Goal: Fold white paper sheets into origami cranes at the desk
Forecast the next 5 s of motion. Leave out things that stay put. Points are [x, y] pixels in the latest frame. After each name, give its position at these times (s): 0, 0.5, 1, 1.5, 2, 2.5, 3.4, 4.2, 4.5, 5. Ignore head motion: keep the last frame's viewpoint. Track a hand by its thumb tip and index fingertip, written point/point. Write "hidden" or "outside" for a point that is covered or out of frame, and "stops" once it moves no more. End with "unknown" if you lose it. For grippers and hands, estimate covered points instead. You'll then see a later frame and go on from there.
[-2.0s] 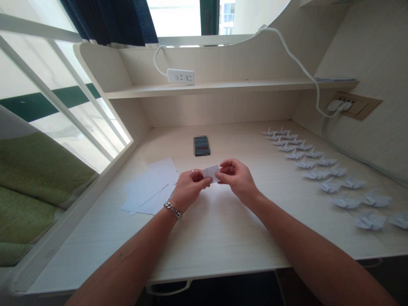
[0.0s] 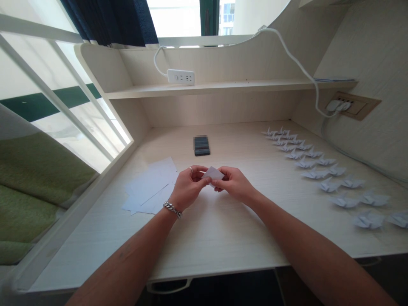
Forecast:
left hand: [213, 179]/[209, 171] [205, 171]/[204, 166] [210, 178]/[207, 171] [202, 170]/[203, 165] [210, 174]/[208, 173] [211, 171]/[209, 169] [211, 171]/[210, 169] [206, 170]/[207, 167] [208, 170]/[207, 165] [210, 174]/[207, 171]
right hand: [211, 182]/[214, 181] [215, 179]/[212, 173] [213, 178]/[211, 174] [217, 168]/[214, 172] [214, 175]/[211, 173] [213, 174]/[209, 170] [212, 175]/[208, 169] [216, 175]/[208, 170] [219, 166]/[216, 161] [216, 169]/[214, 165]

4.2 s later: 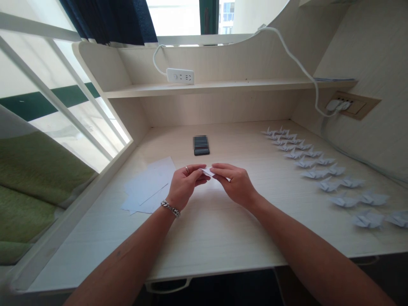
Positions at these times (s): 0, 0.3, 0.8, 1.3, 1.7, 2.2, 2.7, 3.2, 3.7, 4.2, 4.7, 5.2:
left hand: [205, 169]/[207, 166] [207, 170]/[207, 164] [209, 173]/[207, 170] [212, 179]/[211, 171] [210, 174]/[212, 177] [212, 175]/[210, 170] [205, 177]/[206, 166] [210, 179]/[212, 169] [209, 176]/[207, 167] [208, 178]/[210, 168] [211, 175]/[214, 170] [213, 174]/[214, 169]
right hand: [215, 175]/[207, 170] [218, 166]/[216, 161] [216, 168]/[214, 165] [215, 173]/[212, 171] [213, 176]/[212, 174] [214, 172]/[213, 171] [212, 180]/[207, 170] [218, 173]/[212, 168] [209, 182]/[206, 170] [212, 175]/[208, 171] [210, 180]/[209, 172] [215, 173]/[211, 172]

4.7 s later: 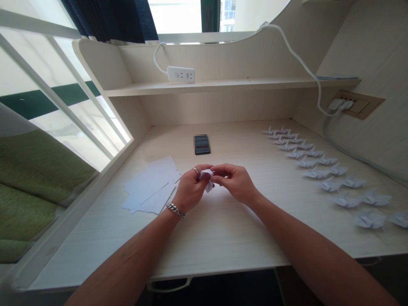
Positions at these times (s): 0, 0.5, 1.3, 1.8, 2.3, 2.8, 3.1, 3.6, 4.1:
partly folded white origami paper: [208, 178] [211, 178] [206, 174] [202, 171] [204, 173] [208, 177] [208, 177] [210, 177] [208, 183]
left hand: [212, 174]/[214, 170] [214, 173]/[215, 168] [208, 176]/[209, 164] [207, 173]/[203, 162] [209, 172]/[206, 163] [215, 179]/[212, 169] [217, 178]/[212, 172] [216, 171]/[212, 176] [215, 175]/[208, 180]
right hand: [211, 179]/[210, 171] [216, 173]/[212, 171] [211, 174]/[213, 171] [206, 190]/[206, 189] [210, 187]/[210, 186] [216, 175]/[214, 172] [217, 176]/[211, 174] [212, 174]/[212, 177] [211, 181]/[213, 183]

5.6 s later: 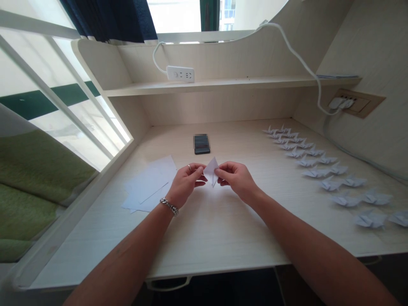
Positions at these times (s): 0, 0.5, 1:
left hand: [206, 168]/[207, 169] [208, 169]/[211, 168] [213, 175]/[214, 174]

